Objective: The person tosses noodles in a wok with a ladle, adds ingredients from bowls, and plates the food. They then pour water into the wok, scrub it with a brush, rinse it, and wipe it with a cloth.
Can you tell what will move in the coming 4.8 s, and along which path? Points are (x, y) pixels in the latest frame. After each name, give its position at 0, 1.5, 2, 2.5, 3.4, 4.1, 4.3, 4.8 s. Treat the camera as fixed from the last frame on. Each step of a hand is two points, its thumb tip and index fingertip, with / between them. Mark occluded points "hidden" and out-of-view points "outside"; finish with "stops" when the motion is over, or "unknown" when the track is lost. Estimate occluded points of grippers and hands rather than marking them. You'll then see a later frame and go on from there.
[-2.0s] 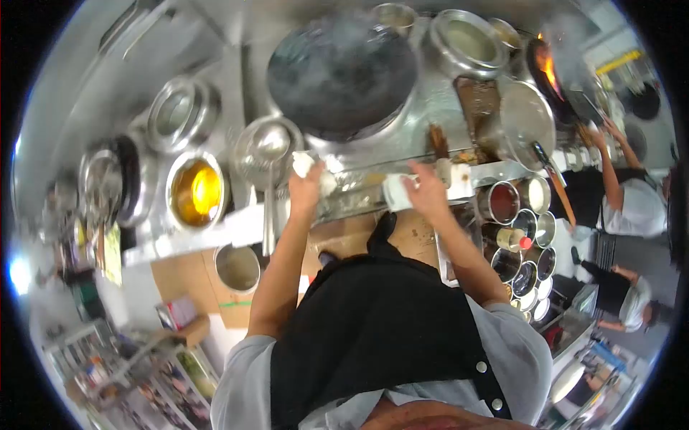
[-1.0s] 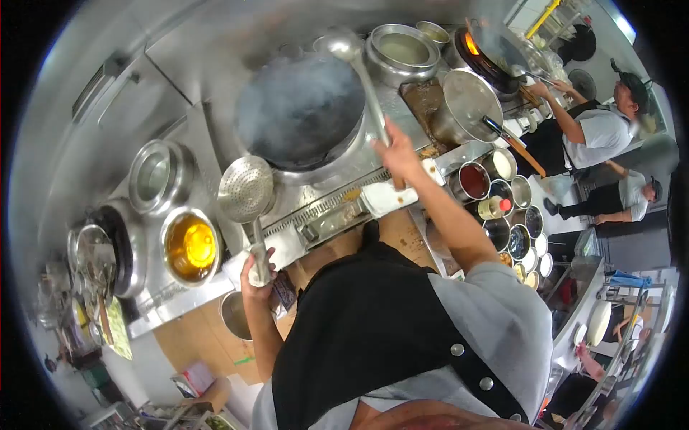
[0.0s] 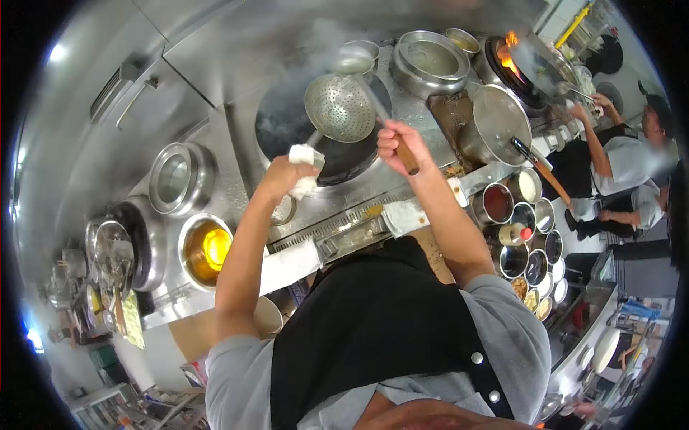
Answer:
large black wok: (296, 124) (296, 124) (296, 124) (296, 124) (316, 115) (316, 127) stops
steel ladle with wooden grip: (376, 102) (399, 76) (416, 71) (429, 56) (439, 64) (398, 109) (394, 117) (429, 165)
perforated steel skimmer: (337, 112) (327, 95) (294, 98) (263, 212) (272, 211) stops
crumpled white cloth: (306, 167) (297, 147) (273, 166) (293, 275) (319, 183) (305, 188) (293, 212) (274, 274)
left hand: (315, 169)/(313, 167) (301, 158)/(286, 149) (266, 179)/(265, 164) (300, 272)/(295, 267) (325, 174)/(325, 176) (299, 172)/(313, 183) (291, 202)/(295, 205) (276, 270)/(279, 265)
right hand: (388, 122)/(389, 126) (414, 96)/(417, 103) (424, 109)/(427, 92) (432, 56)/(433, 57) (436, 79)/(437, 81) (427, 136)/(429, 148) (415, 157)/(414, 144) (429, 191)/(439, 169)

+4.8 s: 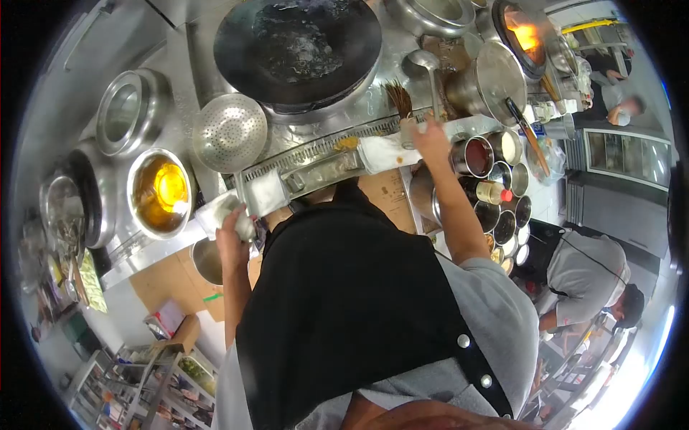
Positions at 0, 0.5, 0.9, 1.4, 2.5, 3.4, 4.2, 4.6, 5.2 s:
large black wok: (298, 45) (298, 45) (288, 40) (288, 41) (294, 36) (287, 36) (283, 29) (310, 30) (276, 48)
crumpled white cloth: (235, 217) (282, 124) (275, 110) (275, 109) (269, 110) (225, 106) (191, 88) (219, 96) (206, 118)
bamboo wok brush: (404, 112) (408, 132) (279, 72) (267, 29) (234, 64) (403, 100) (437, 114) (321, 12) (401, 71)
left hand: (237, 212)/(240, 206) (279, 109)/(291, 115) (284, 104)/(275, 99) (282, 103)/(269, 110) (277, 106)/(274, 103) (237, 102)/(235, 99) (204, 91)/(198, 79) (236, 108)/(212, 92) (218, 112)/(212, 104)
right hand: (414, 132)/(428, 110) (418, 150)/(422, 128) (297, 75)/(305, 69) (283, 39)/(291, 37) (252, 74)/(252, 58) (414, 125)/(423, 111) (445, 140)/(451, 126) (312, 37)/(309, 41) (404, 81)/(409, 73)

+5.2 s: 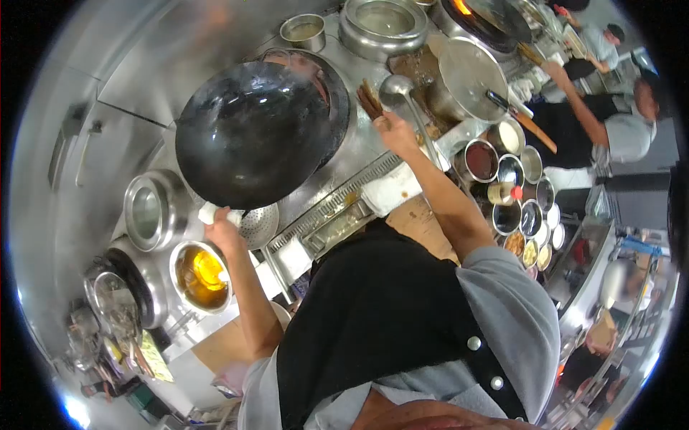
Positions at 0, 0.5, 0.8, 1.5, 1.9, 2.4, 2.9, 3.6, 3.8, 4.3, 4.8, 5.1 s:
large black wok: (254, 134) (276, 125) (276, 125) (276, 125) (276, 125) (276, 125) (275, 113) (277, 110) (276, 111) (272, 117) stops
steel ladle with wooden grip: (418, 120) (418, 120) (418, 120) (418, 120) (418, 120) (417, 117) outside (394, 31) (388, 28) (364, 64) (373, 90) (408, 82)
crumpled white cloth: (217, 215) (251, 209) (264, 283) (288, 274) (287, 247) (269, 191) (279, 192) (283, 190) (279, 190) (273, 193) (279, 270) (281, 285)
bamboo wok brush: (375, 110) (390, 151) (295, 224) (387, 157) (397, 140) (390, 153) stops
left hand: (225, 208)/(218, 202) (243, 202)/(253, 205) (271, 279)/(262, 278) (295, 280)/(281, 274) (278, 236)/(290, 234) (273, 181)/(273, 180) (282, 183)/(284, 184) (288, 182)/(287, 182) (283, 183)/(283, 183) (272, 181)/(277, 184) (286, 268)/(284, 259) (283, 279)/(282, 273)
right hand: (377, 122)/(381, 111) (400, 153)/(402, 149) (302, 219)/(306, 218) (400, 142)/(399, 135) (406, 159)/(408, 150) (435, 171)/(439, 169) (382, 30)/(387, 14) (389, 52)/(391, 49) (390, 33)/(393, 36) (388, 86)/(380, 89) (382, 154)/(386, 127) (404, 136)/(409, 114)

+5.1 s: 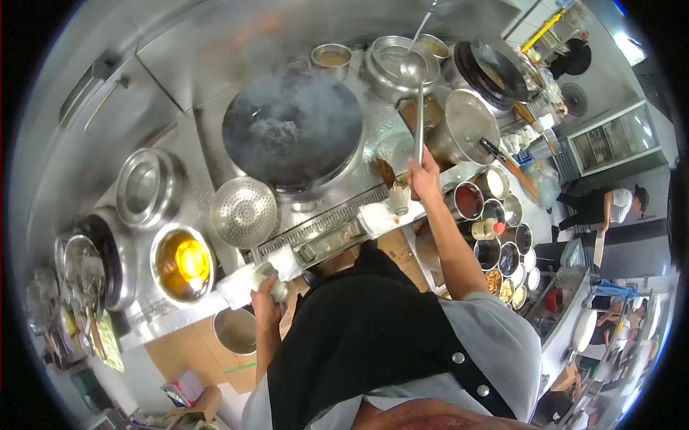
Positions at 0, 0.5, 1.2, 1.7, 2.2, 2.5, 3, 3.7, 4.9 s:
steel ladle with wooden grip: (419, 118) (408, 69) (384, 86) (260, 107) (136, 204) (131, 200) (182, 144) (140, 213) (147, 177)
crumpled white cloth: (269, 283) (294, 252) (285, 190) (211, 310) (228, 359) (229, 356) (299, 378) (302, 375) (274, 356)
left hand: (273, 277)/(272, 272) (285, 238)/(293, 239) (283, 177)/(292, 185) (223, 316)/(216, 304) (231, 356)/(227, 354) (236, 354)/(225, 352) (308, 383)/(306, 380) (308, 368)/(310, 374) (280, 351)/(279, 351)
right hand: (410, 161)/(416, 144) (405, 74)/(405, 76) (410, 109)/(405, 110) (300, 172)/(296, 138) (149, 210)/(153, 209) (142, 197)/(143, 203) (201, 165)/(202, 144) (148, 206)/(152, 211) (177, 195)/(173, 173)

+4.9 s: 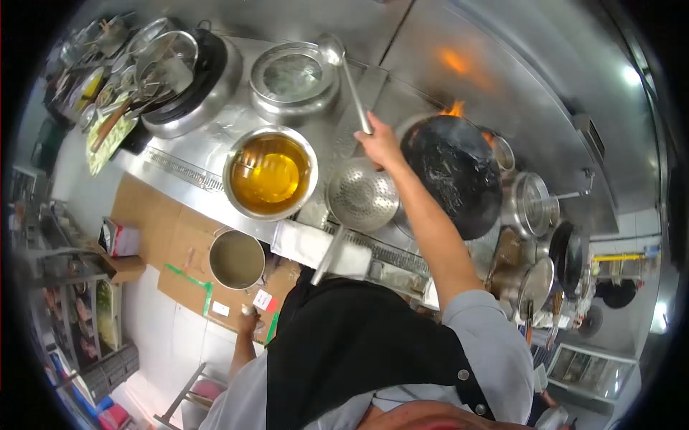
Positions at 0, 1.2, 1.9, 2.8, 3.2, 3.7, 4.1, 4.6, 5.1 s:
steel ladle with wooden grip: (351, 88) (513, 261) (545, 262) (554, 223) (558, 206) (540, 223) (540, 239) (512, 265) (522, 269)
crumpled white cloth: (249, 310) (315, 305) (374, 278) (330, 297) (315, 302) (330, 301) (446, 260) (406, 279) (474, 295)
left hand: (259, 310)/(256, 310) (321, 316)/(314, 307) (376, 293)/(370, 275) (337, 315)/(328, 311) (324, 312)/(316, 308) (342, 308)/(333, 301) (446, 267)/(452, 251) (411, 289)/(405, 273) (482, 289)/(479, 294)
right hand: (357, 131)/(368, 112) (486, 290)/(501, 278) (522, 280)/(528, 274) (539, 224)/(539, 223) (550, 215)/(551, 216) (540, 227)/(540, 228) (532, 250)/(530, 253) (490, 291)/(502, 282) (485, 298)/(493, 289)

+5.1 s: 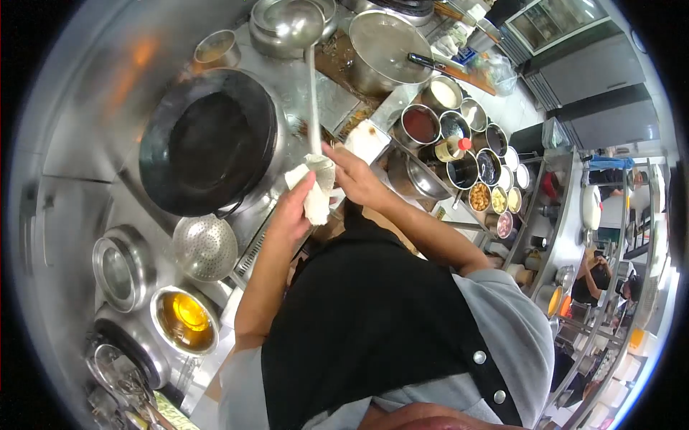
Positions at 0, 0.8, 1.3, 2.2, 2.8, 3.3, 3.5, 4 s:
steel ladle with wooden grip: (313, 91) (197, 177) (174, 205) (210, 284) (276, 255) (291, 208) (288, 202) (279, 203)
crumpled white cloth: (314, 187) (247, 247) (221, 271) (268, 333) (324, 313) (317, 273) (304, 263) (290, 260)
bamboo wok brush: (324, 149) (319, 156) (317, 143) (275, 192) (331, 125) (349, 117) (344, 107) (353, 108)
left hand: (307, 178)/(322, 172) (257, 237)/(234, 239) (231, 265)/(218, 265) (278, 333)/(266, 330) (336, 311)/(322, 310) (329, 279)/(310, 277) (311, 277)/(296, 269) (296, 275)/(285, 266)
right hand: (330, 167)/(326, 145) (335, 146)/(326, 145) (330, 123)/(330, 122) (283, 179)/(287, 174) (335, 110)/(335, 108) (356, 104)/(355, 102) (350, 97)/(352, 94) (356, 95)/(354, 92)

